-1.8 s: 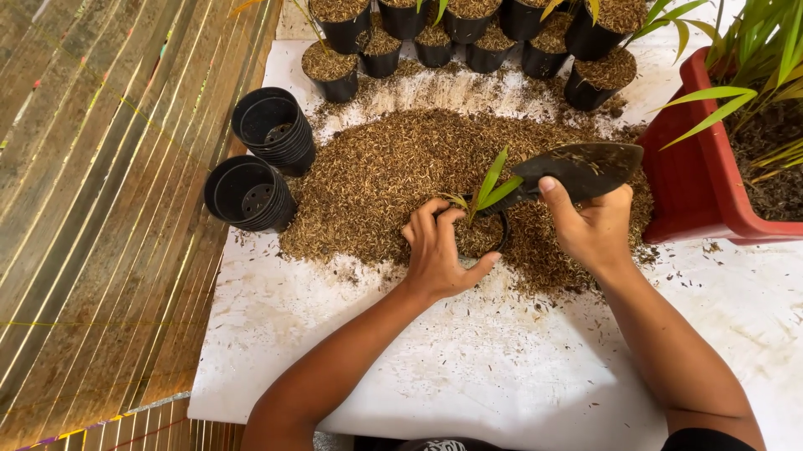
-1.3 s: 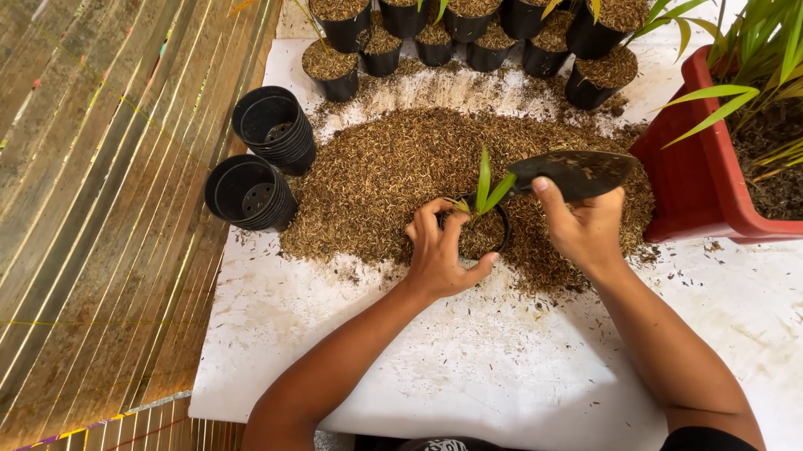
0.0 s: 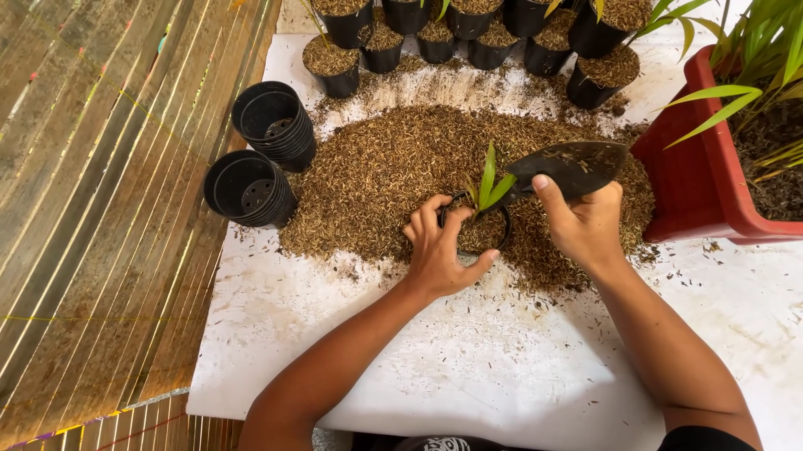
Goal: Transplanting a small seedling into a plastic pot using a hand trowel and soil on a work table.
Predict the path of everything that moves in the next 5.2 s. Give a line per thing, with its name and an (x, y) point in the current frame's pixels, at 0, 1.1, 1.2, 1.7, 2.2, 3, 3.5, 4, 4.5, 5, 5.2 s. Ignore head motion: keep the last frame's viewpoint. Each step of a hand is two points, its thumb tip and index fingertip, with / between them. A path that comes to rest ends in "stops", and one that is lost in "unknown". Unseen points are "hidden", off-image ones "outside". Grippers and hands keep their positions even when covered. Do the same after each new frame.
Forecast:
black hand trowel: (557, 170) (573, 166) (573, 164) (573, 166) (559, 167) (560, 168) (559, 175) (568, 151) (534, 153) (552, 175) (587, 175)
left hand: (492, 253)/(470, 215) (480, 256)/(465, 210) (492, 254)/(465, 205) (479, 253)/(463, 197) (493, 256)/(464, 191) (472, 255)/(462, 191) (476, 254)/(472, 209) (492, 255)/(459, 208) (482, 251)/(458, 206) (482, 252)/(458, 207) (494, 260)/(455, 206)
right hand: (539, 175)/(533, 179) (557, 160)/(545, 170) (563, 162)/(549, 173) (564, 167)/(552, 172) (548, 170)/(540, 180) (545, 168)/(540, 173) (543, 178)/(532, 180) (517, 184)/(516, 168) (550, 170)/(560, 167) (571, 206)/(584, 177) (614, 194)/(626, 187)

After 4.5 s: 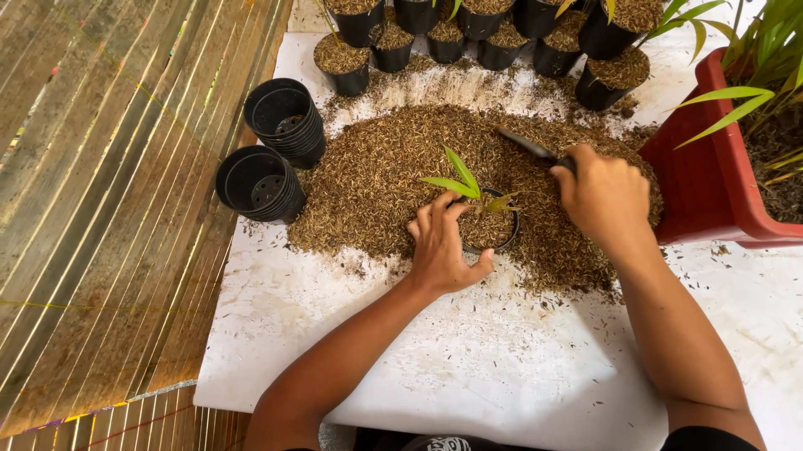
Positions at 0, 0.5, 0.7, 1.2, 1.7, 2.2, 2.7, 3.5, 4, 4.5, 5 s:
black hand trowel: (543, 153) (561, 175) (597, 175) (563, 197) (582, 191) (574, 191) (554, 198) (555, 189) (568, 189) (549, 195) (558, 186)
right hand: (560, 170)/(569, 167) (580, 205)/(594, 177) (623, 194)/(635, 188) (590, 209)/(597, 219) (604, 205)/(618, 213) (600, 213)/(612, 194) (575, 213)/(577, 216) (580, 205)/(580, 206) (592, 208)/(600, 190) (569, 207)/(574, 212) (583, 196)/(584, 198)

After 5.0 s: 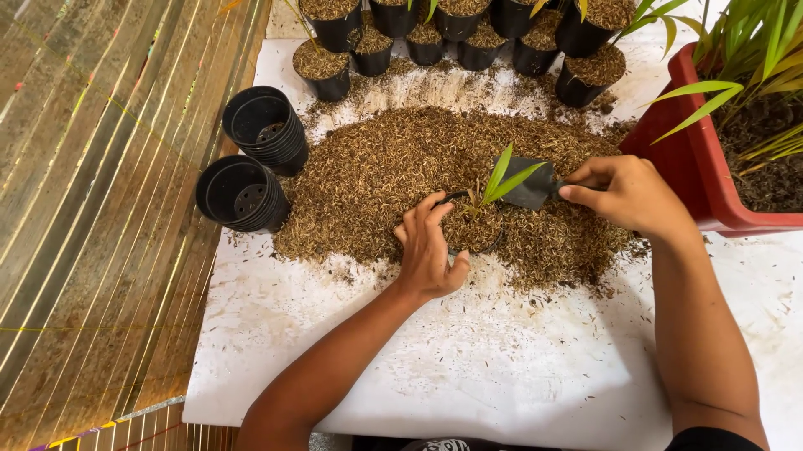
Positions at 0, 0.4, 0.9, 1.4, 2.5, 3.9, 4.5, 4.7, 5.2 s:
black hand trowel: (541, 184) (550, 182) (533, 191) (527, 181) (532, 187) (554, 156) (540, 185) (533, 183) (538, 179)
left hand: (464, 251)/(449, 206) (487, 262)/(445, 206) (479, 252)/(446, 206) (462, 253)/(447, 202) (482, 254)/(443, 208) (459, 255)/(447, 201) (484, 260)/(450, 205) stops
right hand: (566, 194)/(567, 195) (573, 198)/(575, 179) (553, 202)/(561, 212) (551, 194)/(551, 194) (558, 198)/(559, 203) (570, 172)/(576, 154) (562, 200)/(562, 198) (556, 194)/(556, 194) (565, 185)/(562, 189)

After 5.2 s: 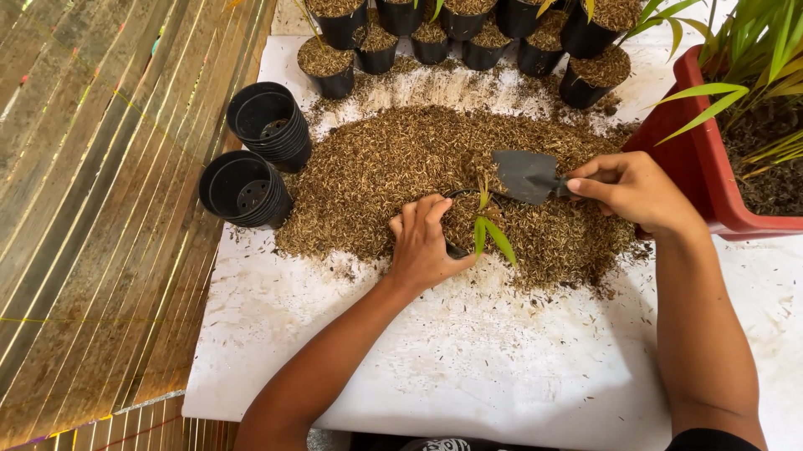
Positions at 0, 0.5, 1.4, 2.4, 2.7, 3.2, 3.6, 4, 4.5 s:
black hand trowel: (542, 179) (554, 176) (532, 184) (562, 138) (564, 142) (601, 176) (587, 191) (591, 188) (568, 189)
right hand: (569, 185)/(566, 189) (579, 194)/(584, 182) (560, 192)/(557, 197) (572, 171)/(558, 155) (574, 158)/(560, 162) (567, 181)/(566, 173) (556, 198)/(550, 185) (557, 184)/(556, 183) (545, 188)/(541, 188)

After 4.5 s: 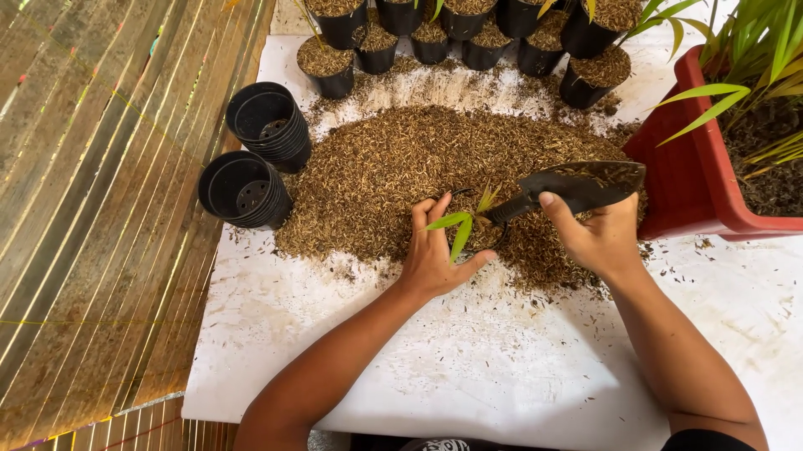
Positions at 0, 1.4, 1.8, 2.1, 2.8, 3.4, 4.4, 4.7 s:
left hand: (491, 256)/(451, 197) (487, 257)/(454, 195) (485, 253)/(457, 203) (484, 251)/(459, 204) (473, 253)/(456, 210) (483, 251)/(453, 212) (464, 254)/(454, 214) (459, 255)/(456, 212)
right hand: (545, 188)/(540, 188) (546, 186)/(539, 182) (540, 176)/(536, 172) (549, 173)/(544, 174) (546, 186)/(537, 187) (545, 180)/(541, 178) stops

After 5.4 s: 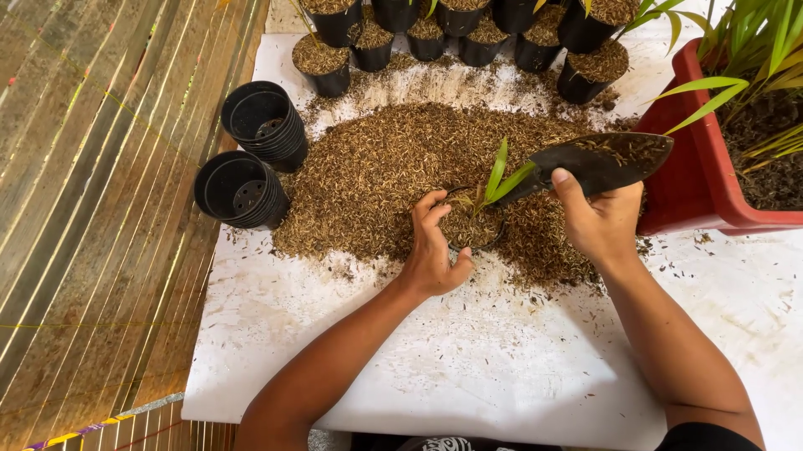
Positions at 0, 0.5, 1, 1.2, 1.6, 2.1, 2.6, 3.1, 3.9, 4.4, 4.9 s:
black hand trowel: (585, 165) (583, 163) (572, 149) (593, 118) (550, 159) (518, 162) (508, 164) (537, 189) (524, 220) (526, 228) (570, 195)
left hand: (464, 253)/(452, 211) (456, 253)/(457, 209) (460, 255)/(458, 213) (460, 256)/(456, 213) (462, 254)/(451, 211) (489, 253)/(456, 212) (488, 249)/(456, 211) (488, 249)/(454, 208) (484, 247)/(454, 210) (490, 251)/(453, 210) (471, 248)/(448, 212)
right hand: (557, 163)/(553, 163) (555, 163)/(547, 159) (524, 182)/(529, 155) (562, 163)/(565, 133) (569, 179)/(569, 172) (545, 181)/(537, 172) (527, 179)/(526, 173) (563, 215)/(559, 201) (546, 251)/(528, 224) (542, 252)/(524, 230) (593, 208)/(596, 209)

